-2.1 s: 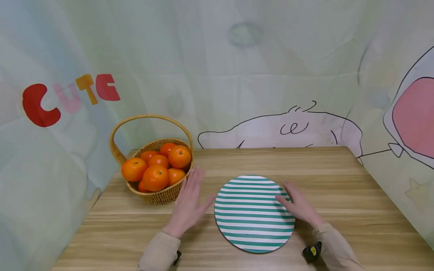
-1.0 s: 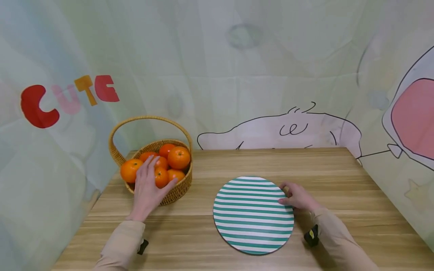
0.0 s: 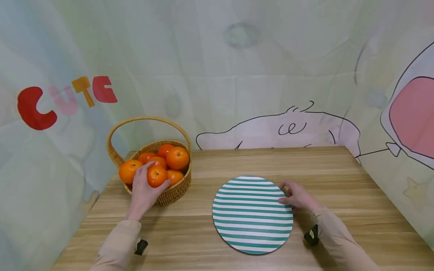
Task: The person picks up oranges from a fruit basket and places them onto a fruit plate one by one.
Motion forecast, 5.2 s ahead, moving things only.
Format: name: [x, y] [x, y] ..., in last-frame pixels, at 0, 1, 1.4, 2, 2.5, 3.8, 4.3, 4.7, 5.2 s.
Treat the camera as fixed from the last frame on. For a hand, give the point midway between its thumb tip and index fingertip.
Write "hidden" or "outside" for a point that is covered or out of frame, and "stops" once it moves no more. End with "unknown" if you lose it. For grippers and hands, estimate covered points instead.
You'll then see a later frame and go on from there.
small orange: [155, 176] [191, 183] [207, 190] [222, 195] [226, 192] [233, 187] stops
left hand: [157, 171] [190, 177] [205, 184] [221, 190] [223, 186] [230, 180] [218, 170] [199, 165] [177, 156]

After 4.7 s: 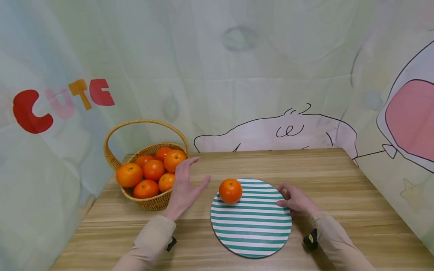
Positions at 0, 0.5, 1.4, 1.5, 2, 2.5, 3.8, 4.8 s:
medium orange: [175, 161] [175, 161] [176, 159] [176, 159] [177, 159] [177, 159] [194, 168] [209, 188]
left hand: [197, 167] [175, 159] [173, 153] [173, 153] [175, 156] [176, 155] [193, 164] [207, 184]

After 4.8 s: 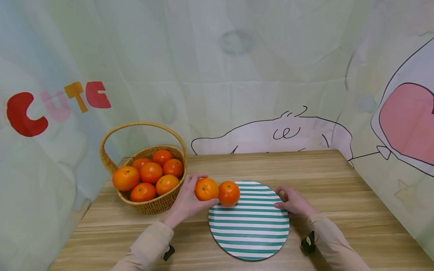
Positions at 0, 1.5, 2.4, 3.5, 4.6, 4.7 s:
medium orange: [207, 190] [219, 212] [221, 210] [221, 214] stops
left hand: [205, 186] [216, 210] [218, 207] [185, 182] [135, 169] [134, 169]

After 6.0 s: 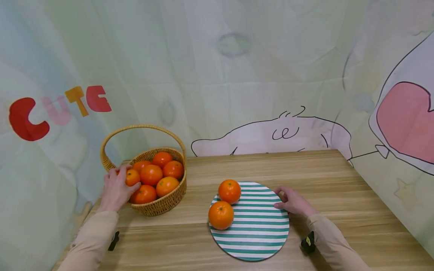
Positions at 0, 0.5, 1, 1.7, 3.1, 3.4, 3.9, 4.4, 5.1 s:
large orange: [128, 178] [129, 175] [136, 173] [157, 173] [186, 186] [188, 188] [194, 191] [194, 192] [198, 194]
left hand: [130, 174] [130, 170] [136, 168] [156, 165] [185, 176] [187, 177] [193, 181] [193, 182] [198, 186]

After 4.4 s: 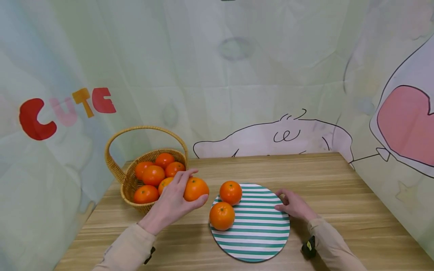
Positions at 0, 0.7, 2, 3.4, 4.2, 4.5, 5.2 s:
large orange: [195, 191] [200, 194] [200, 198] [221, 211] [241, 220] [247, 217] [248, 218]
left hand: [195, 183] [199, 186] [200, 190] [220, 208] [239, 217] [245, 213] [243, 215]

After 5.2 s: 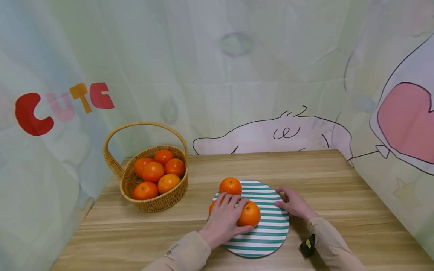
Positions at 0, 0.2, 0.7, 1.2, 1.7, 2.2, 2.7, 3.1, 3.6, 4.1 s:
large orange: [248, 215] [247, 213] [246, 207] stops
left hand: [243, 211] [242, 210] [240, 206] [239, 206] [238, 205] [230, 207] [229, 207] [229, 207] [229, 206] [221, 200]

